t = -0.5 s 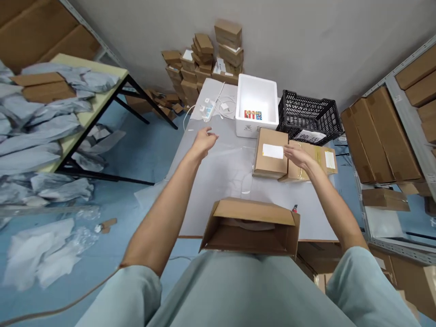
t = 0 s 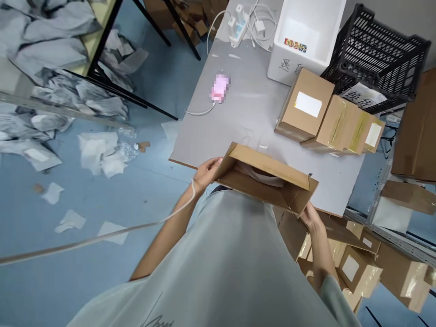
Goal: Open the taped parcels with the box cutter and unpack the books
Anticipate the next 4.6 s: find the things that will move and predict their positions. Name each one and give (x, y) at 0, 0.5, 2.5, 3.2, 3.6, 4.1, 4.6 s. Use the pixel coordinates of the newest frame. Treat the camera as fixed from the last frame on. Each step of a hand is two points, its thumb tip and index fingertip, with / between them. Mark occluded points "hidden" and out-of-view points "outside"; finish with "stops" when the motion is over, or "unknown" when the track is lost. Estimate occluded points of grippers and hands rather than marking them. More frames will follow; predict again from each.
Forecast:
open empty cardboard box: (267, 179) (229, 166) (130, 152) (107, 146) (116, 146) stops
left hand: (225, 157)/(221, 161) (129, 175)/(145, 178) (35, 177)/(52, 174) outside/(2, 167) outside outside (164, 189)/(190, 184)

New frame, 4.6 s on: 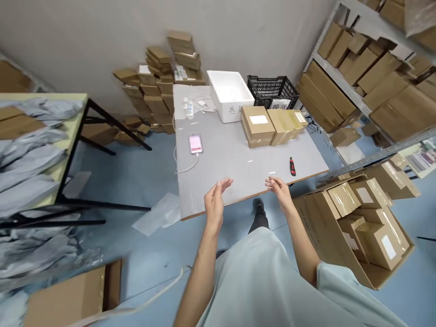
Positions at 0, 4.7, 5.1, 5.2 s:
taped cardboard parcel with white label: (257, 125) (254, 163) (251, 161) (250, 160)
left hand: (220, 179)/(229, 179) (228, 166)/(234, 173) unknown
right hand: (270, 179)/(268, 178) (274, 152)/(270, 152) stops

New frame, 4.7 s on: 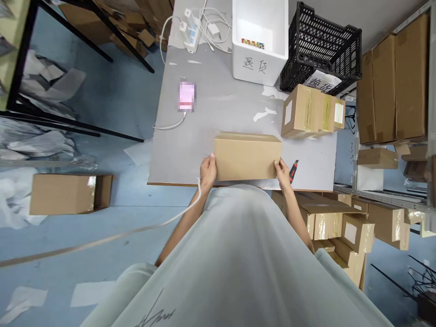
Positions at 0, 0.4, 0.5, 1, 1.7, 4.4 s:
taped cardboard parcel with white label: (247, 157) (247, 152) (247, 149) (246, 150) (245, 158) (266, 146)
right hand: (275, 160)/(272, 154) (273, 155)/(269, 152) (273, 155)/(270, 152) (278, 162)/(270, 161) (274, 163)/(271, 162) (293, 153)/(288, 160)

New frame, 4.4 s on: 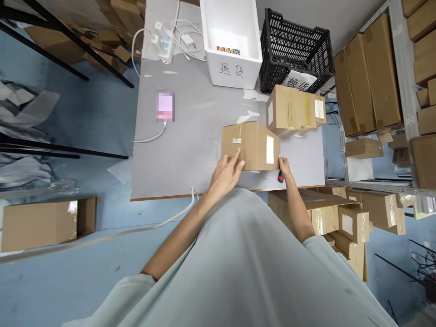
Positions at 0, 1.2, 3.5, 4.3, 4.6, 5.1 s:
taped cardboard parcel with white label: (250, 147) (203, 155) (227, 152) (226, 151) (226, 151) (229, 152)
red and black box cutter: (281, 176) (281, 176) (281, 176) (272, 153) (223, 151) (206, 151)
row of small taped cardboard parcels: (296, 110) (296, 110) (281, 107) (284, 102) stops
right hand: (278, 151)/(276, 160) (205, 179)/(220, 155) (297, 122)/(307, 122) (270, 155)/(270, 153) (221, 153)/(225, 152) (204, 153)/(211, 152)

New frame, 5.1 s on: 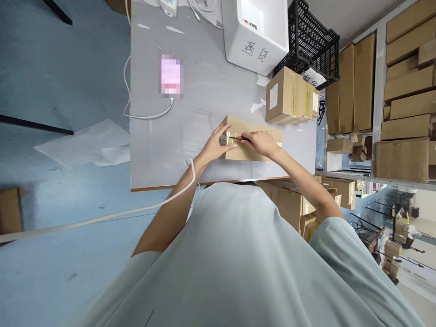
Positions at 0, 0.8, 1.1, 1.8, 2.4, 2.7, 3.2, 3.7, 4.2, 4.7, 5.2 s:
taped cardboard parcel with white label: (252, 141) (251, 141) (251, 140) (249, 140) (248, 143) (245, 141) (243, 139) (262, 150) (270, 151) stops
red and black box cutter: (243, 138) (240, 136) (240, 136) (282, 143) (289, 147) (291, 149) (285, 153) (297, 149) (279, 163) (266, 161) (262, 163)
left hand: (237, 145)/(230, 124) (236, 146)/(230, 124) (236, 145)/(228, 124) (238, 131)/(226, 121) (236, 133)/(225, 123) (231, 129)/(218, 122) (211, 130)/(204, 124) (241, 138)/(238, 133) (255, 141)/(253, 133) stops
right hand: (241, 140)/(242, 139) (239, 139)/(241, 138) (243, 136)/(240, 139) (277, 144)/(274, 145) (285, 149)/(282, 149) (288, 151)/(287, 152) (278, 149)/(275, 152) (290, 150)/(290, 151) (279, 165)/(275, 157) (267, 165)/(264, 154) (266, 171)/(265, 159)

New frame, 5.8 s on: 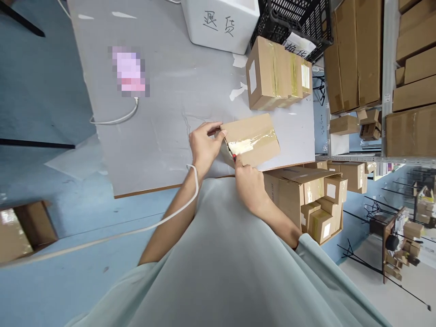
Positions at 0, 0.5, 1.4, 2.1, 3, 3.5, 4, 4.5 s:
taped cardboard parcel with white label: (250, 142) (248, 140) (249, 134) (246, 137) (245, 139) (210, 141) (238, 139) (234, 138)
red and black box cutter: (234, 155) (284, 148) (274, 138) (277, 140) (285, 144) (253, 144) (272, 140) (231, 143)
left hand: (225, 133)/(223, 124) (223, 125)/(220, 117) (269, 133)/(268, 130) (270, 134)/(270, 133) (241, 135)/(228, 116) (197, 142)/(189, 128) (227, 148)/(205, 127) (214, 148)/(208, 131)
right hand: (244, 172)/(239, 160) (278, 152)/(277, 148) (275, 143)/(272, 133) (282, 149)/(278, 138) (281, 141)/(279, 146) (249, 141)/(248, 144) (269, 140)/(268, 142) (230, 145)/(228, 140)

